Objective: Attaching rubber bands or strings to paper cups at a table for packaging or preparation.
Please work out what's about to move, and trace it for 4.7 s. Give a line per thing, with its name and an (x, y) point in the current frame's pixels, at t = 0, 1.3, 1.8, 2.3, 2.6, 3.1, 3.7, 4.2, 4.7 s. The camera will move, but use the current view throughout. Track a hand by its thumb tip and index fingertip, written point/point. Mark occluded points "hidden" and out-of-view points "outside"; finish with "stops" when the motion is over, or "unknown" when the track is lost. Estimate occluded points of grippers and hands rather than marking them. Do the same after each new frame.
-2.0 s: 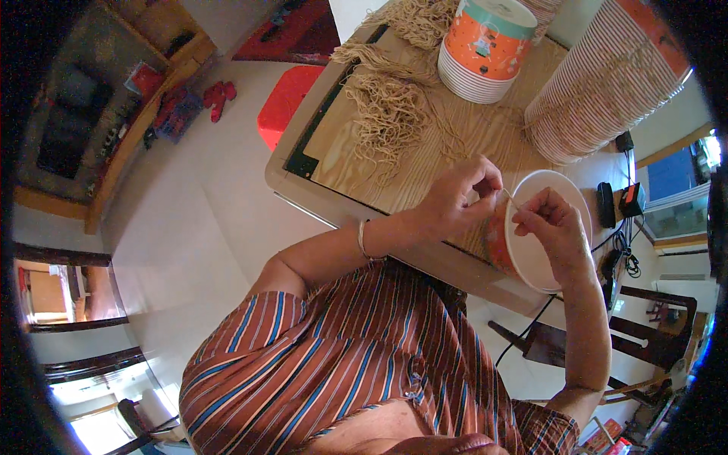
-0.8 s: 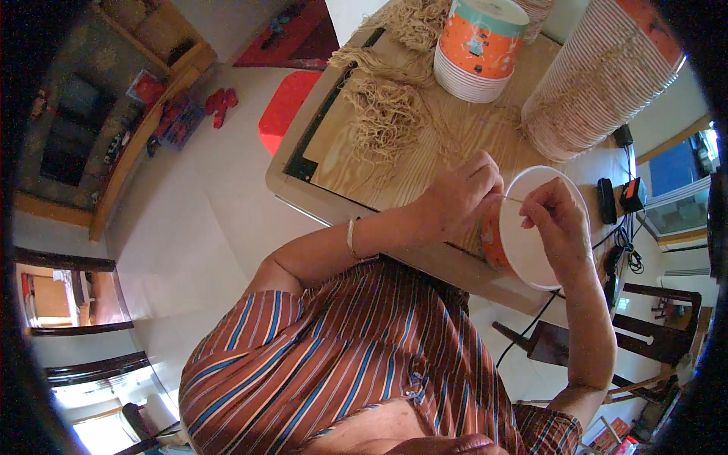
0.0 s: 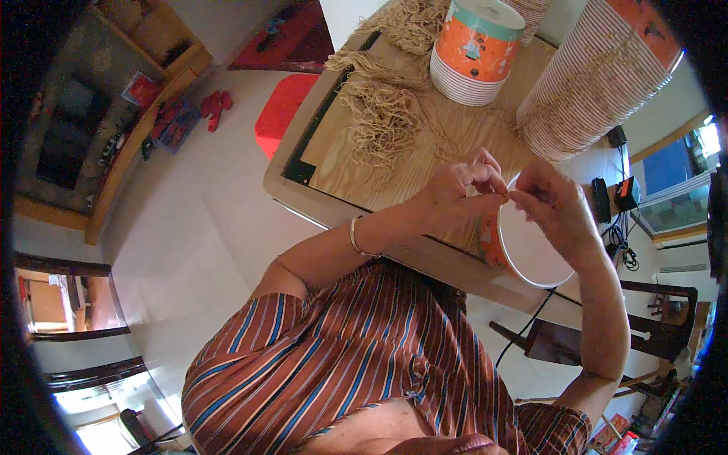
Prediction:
orange paper bucket with green band: (530, 230) (527, 237) (517, 247) (525, 243) (527, 241) (534, 244) (535, 242) (533, 239) (544, 242)
tan twine string: (508, 196) (560, 189) (582, 190) (568, 191) (574, 270) (572, 274) (573, 273) (575, 269) hidden
left hand: (501, 204)/(502, 193) (488, 176)/(489, 160) (498, 192)/(490, 187) (497, 189)/(486, 191) (493, 189)/(483, 203) (508, 200)/(503, 183) (511, 200)/(504, 195) (502, 184)/(497, 186) (514, 202)/(504, 206)
right hand: (517, 199)/(526, 191) (570, 175)/(574, 165) (594, 201)/(595, 188) (568, 190)/(566, 194) (557, 203)/(545, 197) (576, 268)/(592, 273) (584, 266)/(570, 263) (578, 263)/(577, 270) (582, 270)/(581, 271)

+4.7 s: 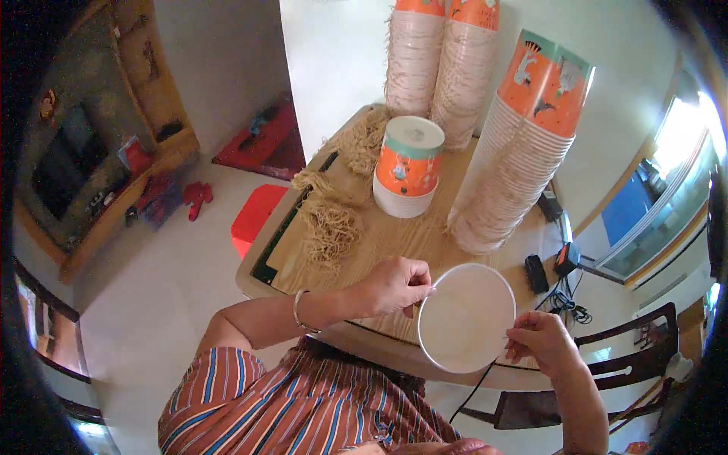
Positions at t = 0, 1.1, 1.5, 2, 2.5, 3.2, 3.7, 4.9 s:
orange paper bucket with green band: (466, 317) (576, 5) (572, 33) (565, 50) (558, 70) (556, 81) stops
left hand: (432, 290)/(425, 294) (548, 2)/outside (546, 59)/(546, 51) (536, 78)/(542, 72) (525, 105)/(538, 100) (519, 123)/(536, 116) (497, 76)/(497, 63) (514, 108)/(505, 79)
right hand: (511, 333)/(511, 334) (593, 54)/(592, 45) (594, 86)/(589, 77) (583, 97)/(579, 90) (572, 109)/(570, 98) (570, 110)/(562, 107) (582, 108)/(576, 96) (582, 124)/(575, 106)

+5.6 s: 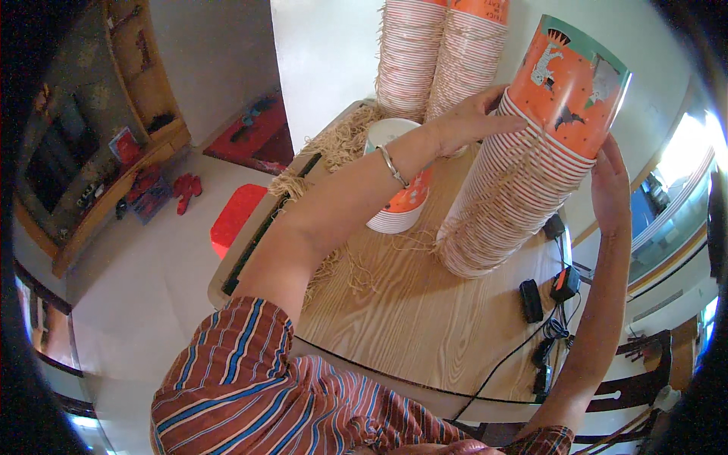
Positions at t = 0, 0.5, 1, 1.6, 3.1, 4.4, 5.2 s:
left hand: (527, 129)/(522, 92) (524, 126)/(518, 92) (524, 126)/(520, 93) (521, 124)/(513, 92) (527, 128)/(514, 96) (529, 131)/(518, 99) (537, 111)/(535, 64)
right hand: (600, 142)/(594, 123) (617, 93)/(601, 81) (615, 87)/(605, 81) (626, 30)/(586, 13) (578, 41)/(577, 21) (592, 58)/(578, 22) (626, 40)/(603, 16)

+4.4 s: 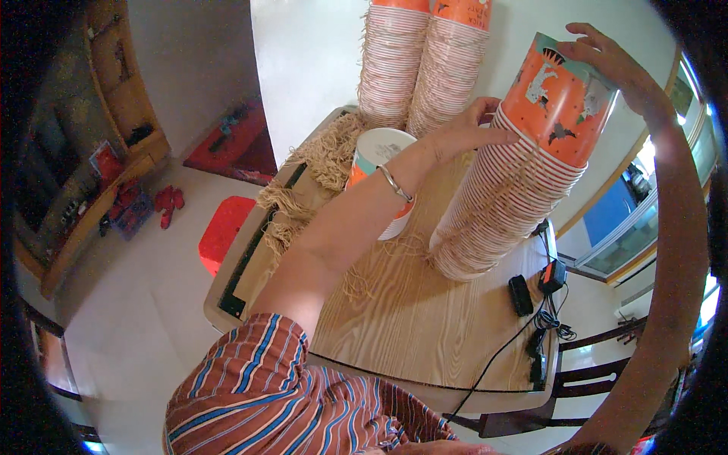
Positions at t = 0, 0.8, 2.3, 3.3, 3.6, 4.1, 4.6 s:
left hand: (515, 139)/(501, 106) (523, 121)/(520, 73) (599, 101)/(562, 38) (609, 105)/(565, 79) (604, 106)/(560, 81) (600, 107)/(557, 71) (427, 139)/(412, 99)
right hand: (576, 68)/(563, 32) (611, 52)/(589, 27) (545, 187)/(555, 164) (550, 190)/(555, 167) (550, 190)/(557, 166) (549, 191)/(557, 161) (424, 284)/(416, 272)

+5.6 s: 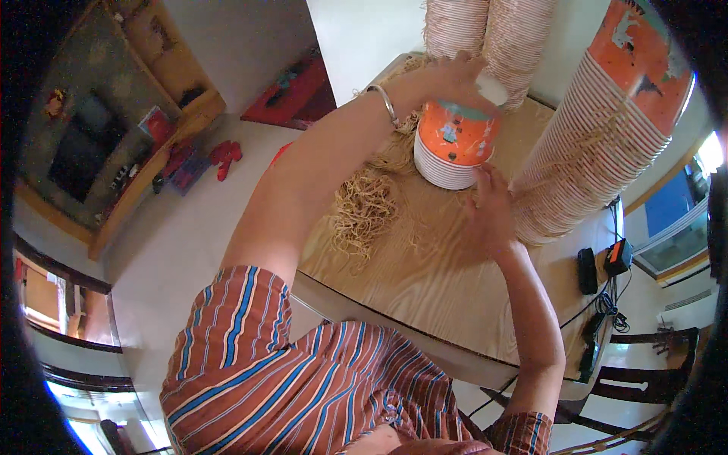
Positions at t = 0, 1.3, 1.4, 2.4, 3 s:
orange paper bucket with green band: (461, 123) (432, 267) (452, 277) (509, 268) (496, 277)
left hand: (495, 122)/(481, 65) (375, 216)/(410, 204) (390, 229)/(423, 227) (382, 246)/(378, 237) (369, 241)/(366, 236)
right hand: (476, 200)/(479, 169) (487, 245)/(495, 216) (505, 249)/(509, 227) (563, 236)/(569, 226) (402, 267)/(400, 263)

